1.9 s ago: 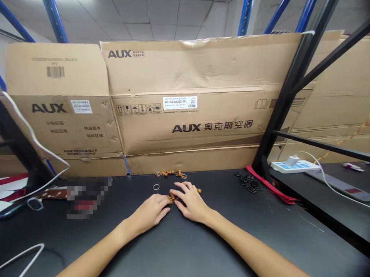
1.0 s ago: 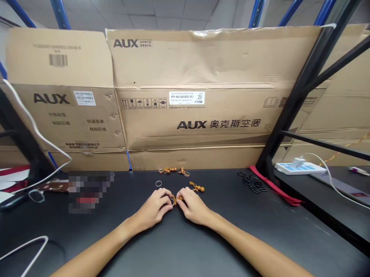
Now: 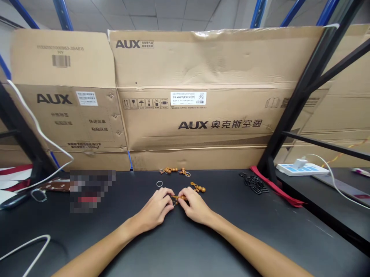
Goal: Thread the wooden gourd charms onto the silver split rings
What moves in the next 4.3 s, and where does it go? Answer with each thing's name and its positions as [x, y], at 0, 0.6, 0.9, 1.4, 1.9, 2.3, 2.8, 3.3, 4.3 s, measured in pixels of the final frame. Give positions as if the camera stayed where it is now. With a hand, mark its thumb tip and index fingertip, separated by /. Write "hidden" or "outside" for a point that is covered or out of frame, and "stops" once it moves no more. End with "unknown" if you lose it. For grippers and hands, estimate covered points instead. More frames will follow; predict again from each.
wooden gourd charm: [179, 199] [187, 188] [189, 188] [193, 187] [198, 187] stops
wooden gourd charm: [184, 172] [184, 172] [184, 172] [184, 190] [181, 202] [179, 204] [178, 203] [180, 204] [176, 208]
silver split ring: [174, 202] [163, 194] [162, 192] stops
silver split ring: hidden hidden hidden [187, 198] [175, 209] [174, 208] [173, 204] stops
left hand: [171, 205]/[172, 209] [164, 197]/[166, 194] [178, 187]/[184, 183] [185, 207]/[189, 203] [173, 214]/[178, 214] [172, 212]/[172, 211] [170, 207]/[173, 211] [173, 212]/[170, 211] [170, 208]/[171, 210]
right hand: [180, 198]/[180, 201] [189, 187]/[187, 186] [188, 191]/[185, 192] [194, 191]/[187, 188] [180, 202]/[180, 203] [179, 204]/[177, 205] [179, 201]/[176, 203] [177, 204]/[175, 205] [176, 204]/[174, 206]

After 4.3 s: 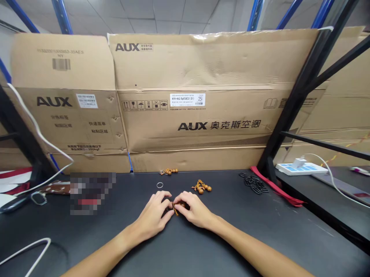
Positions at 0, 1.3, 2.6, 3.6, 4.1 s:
wooden gourd charm: [172, 171] [172, 171] [177, 198] [178, 204] [176, 203]
silver split ring: [172, 206] hidden [153, 191] stops
left hand: [171, 209]/[172, 211] [164, 186]/[166, 182] [174, 203]/[178, 203] [175, 198]/[175, 199] [174, 202]/[178, 202]
right hand: [176, 205]/[175, 207] [181, 197]/[180, 197] [182, 200]/[176, 195] [181, 204]/[176, 204] [180, 204]/[178, 206]

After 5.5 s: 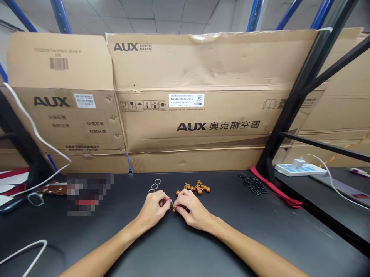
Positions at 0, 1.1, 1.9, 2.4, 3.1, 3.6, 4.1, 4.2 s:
wooden gourd charm: [182, 190] [180, 201] [179, 205] [178, 205] [178, 203] [179, 203] hidden hidden
silver split ring: [171, 204] [161, 196] stops
silver split ring: hidden [177, 209] [176, 206] [175, 204] [174, 206] stops
left hand: [168, 199]/[170, 204] [176, 213]/[177, 216] [174, 207]/[176, 211] [176, 211]/[175, 212] [176, 210]/[173, 212] [172, 201]/[173, 207] [169, 198]/[172, 202] [169, 199]/[172, 202]
right hand: [177, 207]/[174, 212] [184, 203]/[175, 203] [181, 202]/[179, 204] [180, 203]/[180, 204] [179, 202]/[180, 205] [177, 205]/[176, 203] [178, 203]/[177, 206] [178, 203]/[177, 206]

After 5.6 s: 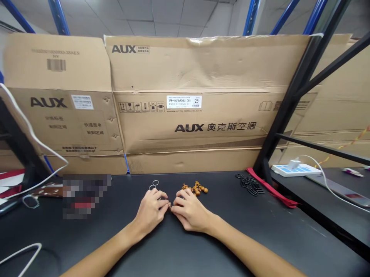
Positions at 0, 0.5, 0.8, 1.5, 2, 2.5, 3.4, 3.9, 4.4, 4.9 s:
wooden gourd charm: [172, 206] [171, 205] [171, 203] [185, 189] [185, 192] [187, 187] [191, 185] stops
silver split ring: [169, 205] [164, 201] [160, 199] [154, 195] hidden hidden [148, 189] [148, 189] [148, 189] hidden
silver split ring: [156, 182] [156, 182] [156, 182] [156, 182] [153, 181] [151, 181] [146, 180] stops
left hand: [167, 201]/[171, 206] [168, 202]/[169, 207] [162, 196]/[161, 205] [159, 193]/[157, 193] [158, 192]/[161, 185] [153, 188]/[157, 183] [170, 206]/[172, 195] [170, 207]/[172, 195] [170, 205]/[172, 197] [152, 189]/[153, 191]
right hand: [175, 211]/[173, 213] [174, 211]/[174, 213] [175, 206]/[175, 208] [184, 190]/[183, 186] [181, 196]/[182, 185] [188, 188]/[185, 184] [176, 204]/[174, 192] unknown

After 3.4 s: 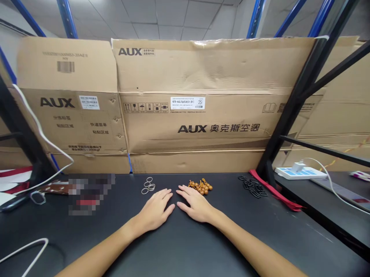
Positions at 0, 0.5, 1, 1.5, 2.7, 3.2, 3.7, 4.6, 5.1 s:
wooden gourd charm: [194, 185] [194, 185] [194, 185] [192, 185] [179, 199] [180, 201] [180, 202] [179, 196] [180, 202]
silver split ring: [150, 189] [150, 189] [150, 189] hidden [174, 196] [174, 201] stops
left hand: [173, 206]/[174, 194] [173, 206]/[174, 195] [172, 204]/[174, 196] [155, 189]/[156, 190] [172, 200]/[173, 204] [174, 203]/[175, 207] [172, 203]/[174, 207] [176, 206]/[178, 207] [176, 205]/[178, 207]

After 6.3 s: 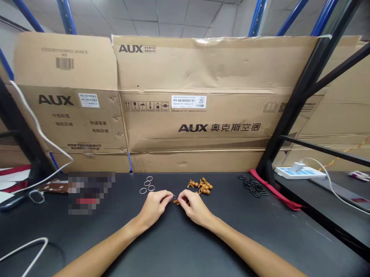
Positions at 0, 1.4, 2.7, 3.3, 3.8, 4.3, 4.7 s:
left hand: [172, 195]/[176, 199] [177, 199]/[175, 201] [176, 200]/[177, 203] [177, 199]/[176, 202] [178, 202]/[177, 205] [177, 200]/[177, 201] [178, 205]/[176, 207]

